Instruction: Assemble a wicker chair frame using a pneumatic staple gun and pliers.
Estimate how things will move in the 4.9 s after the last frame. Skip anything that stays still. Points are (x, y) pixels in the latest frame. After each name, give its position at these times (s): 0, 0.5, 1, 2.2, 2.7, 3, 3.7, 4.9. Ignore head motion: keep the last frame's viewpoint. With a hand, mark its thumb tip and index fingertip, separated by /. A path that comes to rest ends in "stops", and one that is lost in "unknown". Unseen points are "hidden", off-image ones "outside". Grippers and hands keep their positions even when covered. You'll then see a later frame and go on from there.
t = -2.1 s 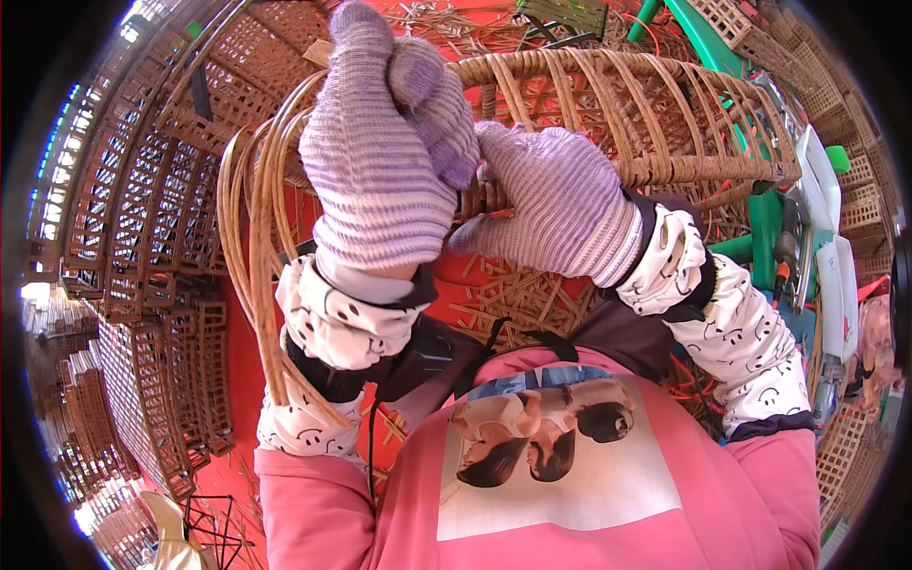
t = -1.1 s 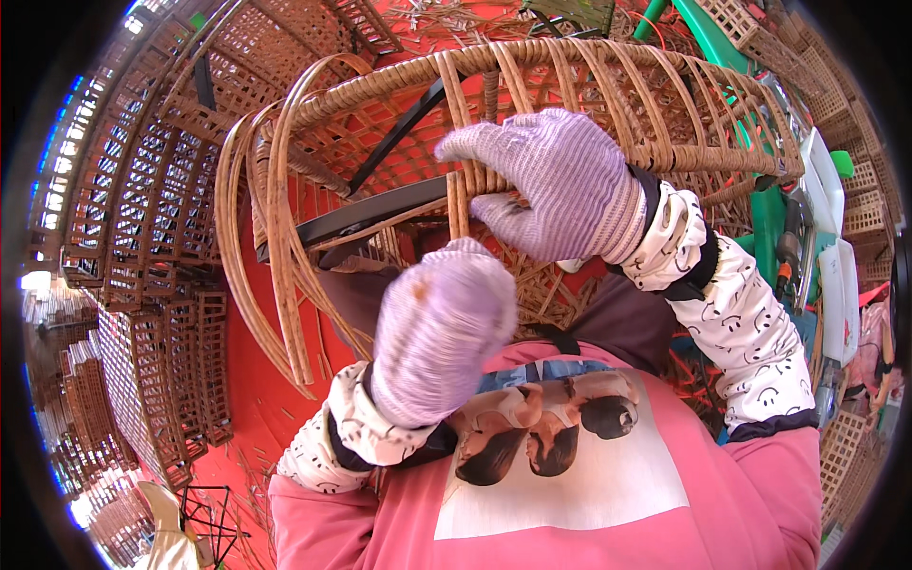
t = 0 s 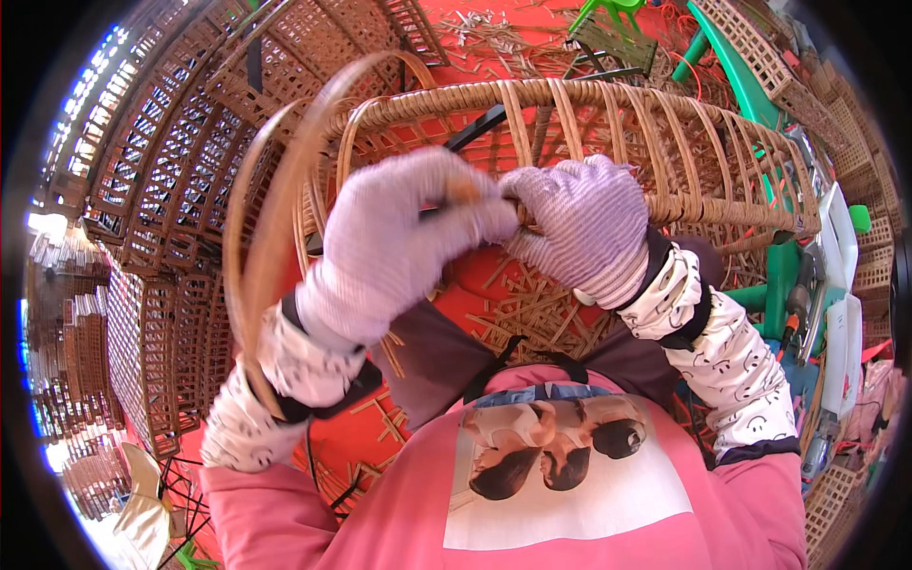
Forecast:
wicker chair frame: (549, 150) (536, 154) (540, 156) (572, 138) (603, 138) (578, 149) (548, 157) (533, 165)
gray and red pneumatic staple gun: (807, 282) (807, 282) (807, 282) (807, 282) (807, 282) (798, 278) (842, 175) (693, 127)
left hand: (502, 219)/(484, 206) (484, 297)/(487, 280) (463, 206)/(469, 209) (460, 207)/(461, 188) (434, 208)/(436, 196) (439, 228)/(435, 212) (487, 259)/(478, 235) (514, 251)/(505, 256)
right hand: (502, 237)/(516, 192) (480, 253)/(506, 201) (478, 244)/(517, 207) (492, 222)/(518, 192) (756, 188)/(788, 159) (786, 266)/(801, 265) (874, 263)/(849, 208) (749, 268)/(739, 220)

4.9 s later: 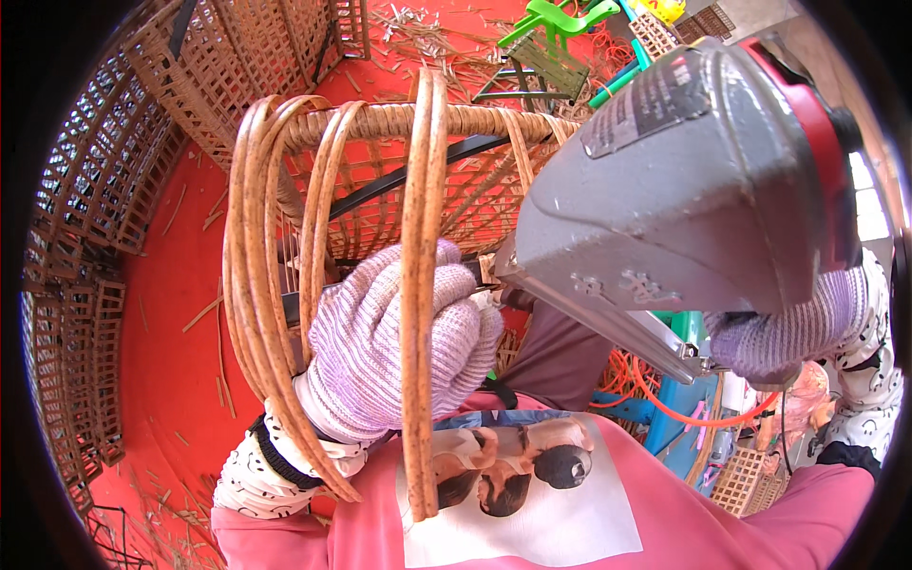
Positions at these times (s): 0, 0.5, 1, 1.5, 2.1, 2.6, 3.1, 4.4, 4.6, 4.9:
wicker chair frame: (463, 192) (482, 171) (482, 171) (474, 170) (471, 177) (461, 190) (455, 176) (478, 175) (460, 170) (466, 188)
gray and red pneumatic staple gun: (684, 214) (736, 234) (718, 300) (727, 319) stops
left hand: (471, 300)/(470, 309) (384, 204)/(334, 116) (406, 13)/(397, 4) (420, 226)/(410, 184) (408, 301)/(370, 257) (402, 329)/(375, 263) (401, 232)/(366, 261) (400, 110)/(418, 153) (381, 191)/(412, 224) (465, 396)/(460, 382)
right hand: (707, 334)/(698, 291) (727, 301)/(713, 265) (701, 321)/(715, 316) (557, 263)/(503, 325) (440, 343)/(430, 349) (457, 393)/(459, 393) (382, 202)/(374, 188) (429, 223)/(440, 247) (458, 274)/(465, 243) (450, 295)/(440, 224)

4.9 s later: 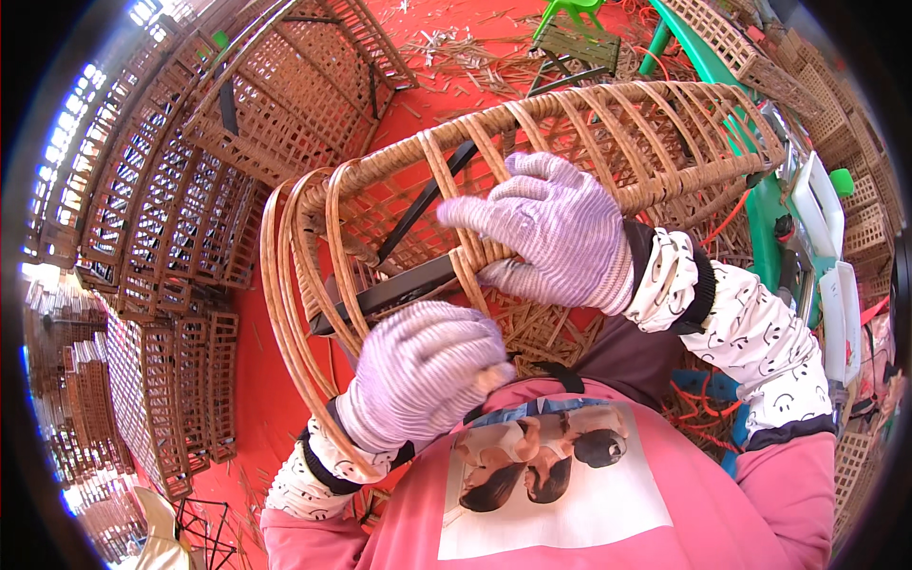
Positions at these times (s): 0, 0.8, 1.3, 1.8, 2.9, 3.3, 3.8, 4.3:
wicker chair frame: (506, 178) (501, 177) (516, 180) (494, 185) (505, 194) (607, 172) (487, 191) (430, 210)
gray and red pneumatic staple gun: (791, 249) (791, 249) (791, 249) (791, 249) (791, 249) (791, 249) (798, 245) (239, 276)
left hand: (497, 361)/(493, 348) (433, 208)/(420, 184) (405, 217)/(373, 174) (457, 345)/(468, 335) (459, 315)/(444, 280) (423, 288)/(426, 271) (435, 308)/(438, 300) (453, 307)/(452, 302)
right hand: (487, 272)/(456, 212) (464, 270)/(489, 235) (461, 277)/(476, 230) (460, 295)/(458, 245) (516, 258)/(506, 181) (841, 270)/(839, 267) (806, 267)/(804, 264) (748, 299)/(751, 243)

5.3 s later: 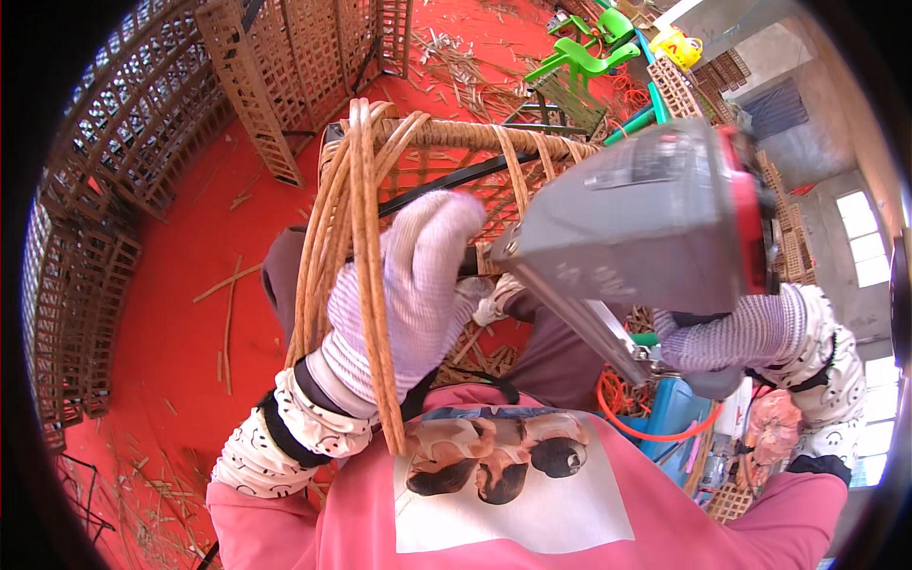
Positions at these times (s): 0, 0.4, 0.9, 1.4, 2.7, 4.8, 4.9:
wicker chair frame: (477, 192) (497, 200) (499, 189) (485, 190) (512, 179) stops
gray and red pneumatic staple gun: (641, 242) (760, 304) (721, 318) stops
pink-handled pliers: (684, 437) (684, 437) (684, 437) (685, 436) (607, 241) hidden hidden
metal blade tool with red cord: (655, 467) (655, 467) (655, 467) hidden hidden (520, 262) (512, 258)
left hand: (480, 289)/(472, 232) (472, 270)/(458, 226) (397, 201)/(386, 213) (450, 224)/(459, 209) (366, 2)/outside (473, 116)/(463, 123) (476, 116)/(465, 123)
right hand: (681, 352)/(668, 316) (752, 319)/(742, 311) (725, 328)/(716, 332) (678, 436)/(679, 434) (601, 271)/(615, 211) (550, 294)/(543, 269) (537, 295)/(533, 271)

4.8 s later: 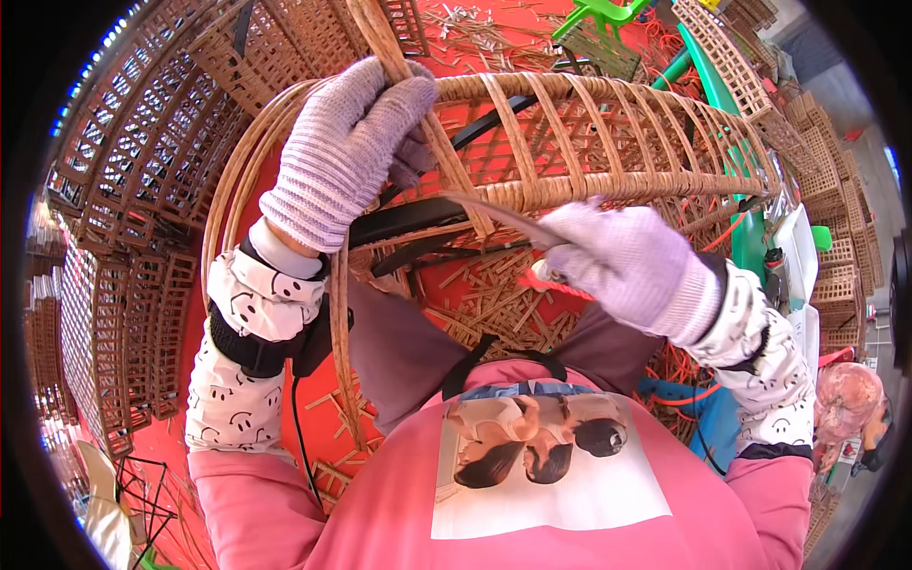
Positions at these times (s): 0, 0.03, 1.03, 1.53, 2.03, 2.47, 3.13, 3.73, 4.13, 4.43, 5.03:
pink-handled pliers: hidden hidden (757, 427) (757, 427) (757, 427) (757, 427) (745, 433) (773, 371) (579, 291) (564, 277) (563, 278)
metal blade tool with red cord: (527, 228) (519, 225) (554, 234) (571, 238) (554, 232) (743, 347) (731, 406) hidden hidden hidden hidden
loose double wicker strip: (416, 107) (415, 103) (398, 103) (448, 110) (460, 111) (329, 72) (305, 60) (404, 79) (442, 84) (456, 98) (458, 101)
left hand: (429, 85)/(430, 93) (432, 84)/(432, 93) (434, 135)/(437, 126) (471, 181)/(481, 149) (469, 189)/(479, 163) (391, 168)/(398, 148) (369, 155)/(376, 134) (465, 162)/(466, 152) (493, 173)/(500, 155) (499, 188)/(502, 173) (502, 200)/(512, 174)
right hand: (557, 262)/(551, 234) (544, 263)/(540, 236) (576, 205)/(486, 185) (599, 273)/(530, 225) (585, 266)/(515, 217) (731, 363)/(730, 358) (737, 430)/(760, 432) (784, 381)/(781, 352) (575, 347)/(554, 275) (560, 333)/(536, 266) (559, 328)/(537, 275)

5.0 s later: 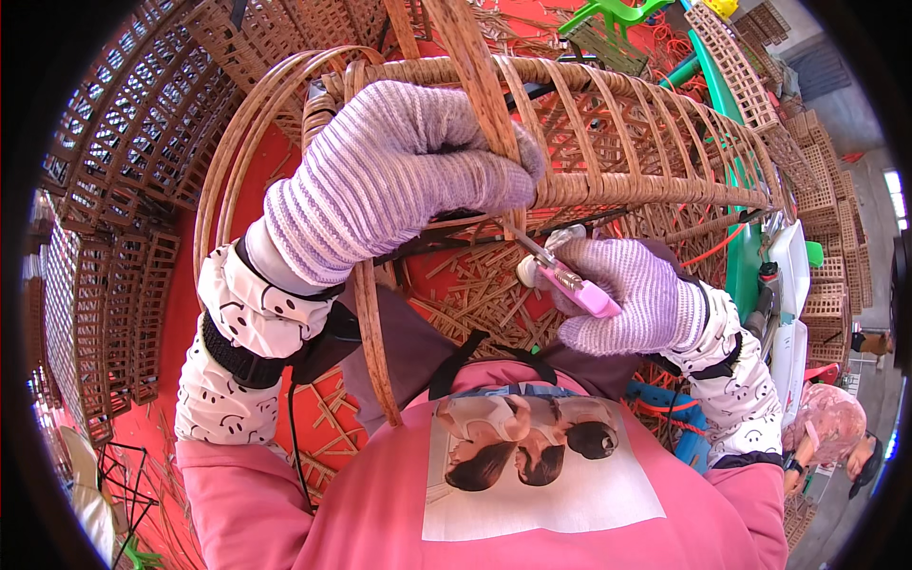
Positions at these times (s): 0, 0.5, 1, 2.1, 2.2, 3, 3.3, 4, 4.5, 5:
gray and red pneumatic staple gun: (768, 291) (768, 291) (768, 291) (768, 291) (768, 291) (793, 297) (765, 281) hidden hidden hidden
pink-handled pliers: (570, 282) (742, 313) hidden hidden hidden (758, 448) stops
loose double wicker strip: (477, 78) (447, 56) (451, 53) (416, 41) (472, 45) (482, 39) (507, 38) (532, 46) (531, 50) (545, 45)
left hand: (520, 194)/(530, 166) (493, 152)/(493, 138) (492, 183)/(503, 169) (487, 169)/(497, 163) (536, 156)/(533, 158) (532, 154)/(539, 141) (533, 161)/(544, 148) (543, 160)/(553, 141) (538, 158)/(538, 142) (552, 158)/(526, 157)
right hand: (562, 336)/(540, 276) (727, 325)/(737, 285) (716, 459)/(722, 462) (706, 278)/(722, 259) (757, 293)/(773, 281) (788, 308)/(788, 295) (746, 325)/(740, 308) unknown

